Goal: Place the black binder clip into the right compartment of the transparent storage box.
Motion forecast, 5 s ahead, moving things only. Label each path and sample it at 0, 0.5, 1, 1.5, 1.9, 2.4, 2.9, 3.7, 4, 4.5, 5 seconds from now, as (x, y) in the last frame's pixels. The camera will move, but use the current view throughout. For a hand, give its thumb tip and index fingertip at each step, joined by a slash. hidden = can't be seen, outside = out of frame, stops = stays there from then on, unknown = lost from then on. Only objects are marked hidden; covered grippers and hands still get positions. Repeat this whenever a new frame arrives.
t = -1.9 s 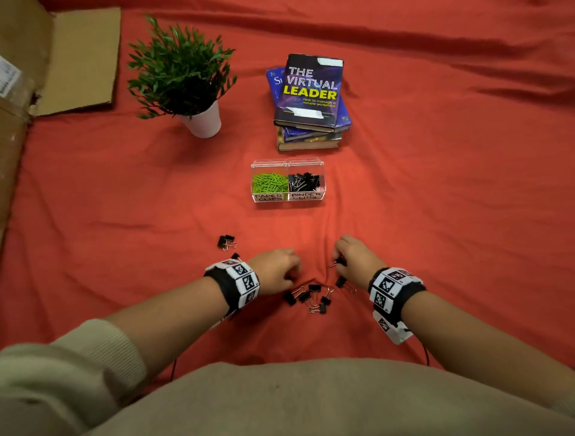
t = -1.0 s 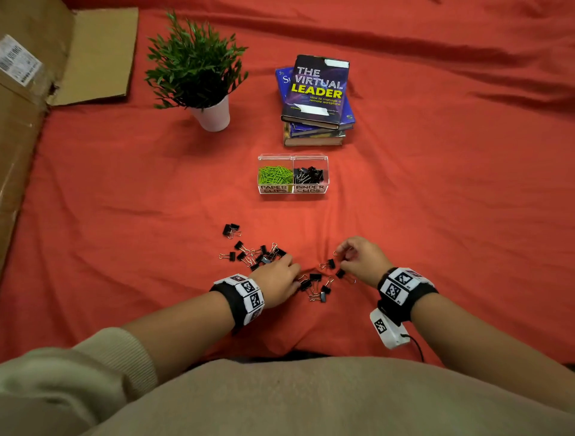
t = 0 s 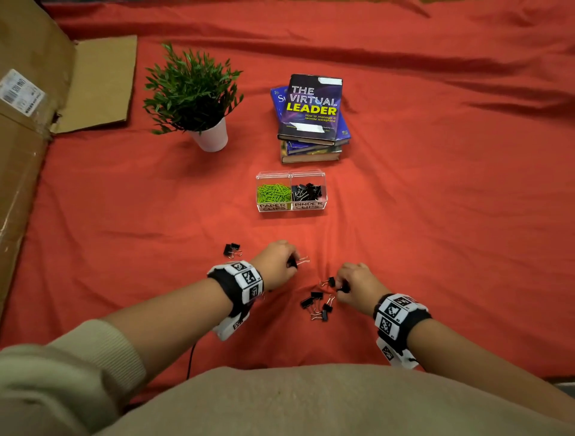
black binder clip: (294, 261) (308, 185) hidden hidden hidden hidden hidden hidden hidden hidden hidden
black binder clip: (345, 286) (333, 207) (309, 186) hidden hidden hidden hidden hidden hidden hidden hidden
black binder clip: (316, 295) (316, 295) (316, 295) (316, 295) (320, 297) (308, 305) (303, 198) hidden hidden hidden hidden
black binder clip: (332, 282) (332, 282) (332, 282) (333, 280) (341, 298) hidden hidden hidden hidden hidden hidden
black binder clip: (327, 308) (327, 308) (327, 308) (327, 308) (327, 308) (329, 309) (334, 255) (313, 186) hidden hidden hidden
black binder clip: (281, 271) (281, 271) (281, 271) (281, 271) (281, 271) (281, 271) (281, 271) (281, 271) (281, 271) (283, 274) (302, 261)
left hand: (295, 266)/(298, 257) (303, 189)/(307, 183) (307, 280)/(308, 275) (304, 303)/(311, 291) (310, 298)/(328, 290) (306, 303)/(312, 293) (305, 203)/(304, 193) (314, 296)/(320, 288) (319, 332)/(325, 324) (271, 294)/(272, 282) (230, 257)/(229, 236)
right hand: (339, 294)/(338, 291) (329, 206)/(332, 201) (307, 191)/(303, 188) (329, 288)/(327, 283) (337, 305)/(331, 300) (333, 314)/(331, 306) (333, 263)/(337, 258) (317, 192)/(314, 185) (298, 243)/(289, 240) (284, 277)/(275, 270) (299, 266)/(295, 266)

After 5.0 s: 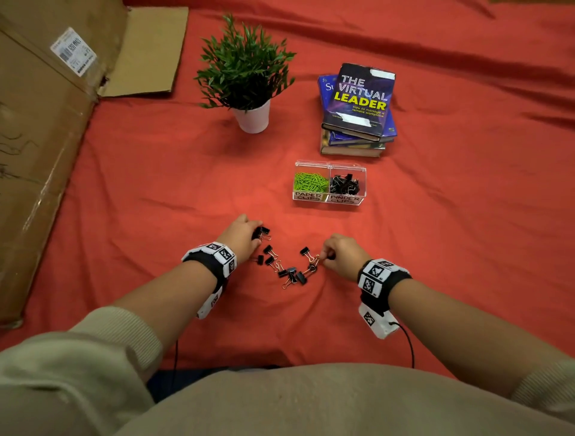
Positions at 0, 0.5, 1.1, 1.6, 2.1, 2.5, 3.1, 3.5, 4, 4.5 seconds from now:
black binder clip: (331, 254) (349, 179) hidden hidden hidden hidden hidden hidden hidden hidden
black binder clip: (257, 233) (255, 234) (287, 212) (348, 172) (342, 178) hidden hidden hidden hidden hidden
black binder clip: (305, 251) (305, 251) (319, 259) hidden hidden hidden hidden hidden hidden hidden
black binder clip: (313, 267) (313, 267) (314, 267) (367, 212) (353, 177) hidden hidden hidden hidden hidden
black binder clip: (292, 274) (292, 274) (292, 274) (292, 274) (292, 274) (292, 274) (289, 273) (305, 264) (350, 180) hidden
left hand: (260, 240)/(260, 220) (263, 244)/(255, 232) (290, 219)/(287, 212) (348, 177)/(348, 172) (336, 188)/(338, 186) (275, 228)/(278, 224) (265, 268)/(260, 255) (264, 263)/(266, 249) (261, 236)/(266, 219) (265, 235)/(268, 223)
right hand: (328, 259)/(324, 259) (347, 184)/(342, 178) (321, 267)/(315, 261) (359, 216)/(358, 213) (356, 180)/(351, 180) (308, 266)/(306, 261) (291, 279)/(290, 268) (303, 267)/(301, 263) (347, 189)/(352, 181) (278, 274)/(285, 262)

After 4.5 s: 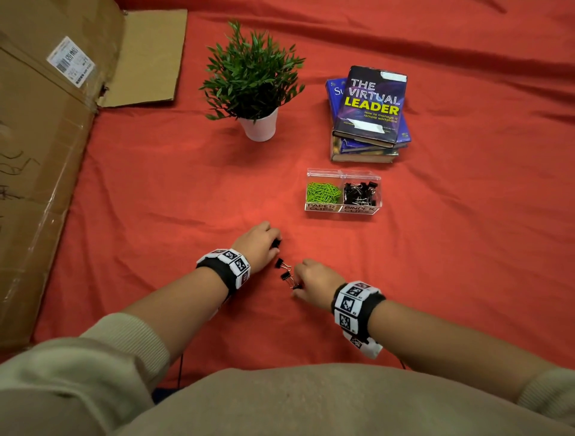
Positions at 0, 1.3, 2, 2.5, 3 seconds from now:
black binder clip: (279, 263) (273, 264) (303, 230) (364, 180) (356, 191)
black binder clip: (286, 276) (293, 285) (321, 296) (343, 303) (379, 190)
left hand: (278, 250)/(280, 237) (274, 269)/(274, 263) (310, 238)/(312, 233) (363, 180)/(364, 178) (351, 190)/(352, 186)
right hand: (294, 291)/(300, 277) (297, 293)/(296, 288) (325, 291)/(320, 289) (348, 298)/(344, 294) (382, 189)/(382, 188)

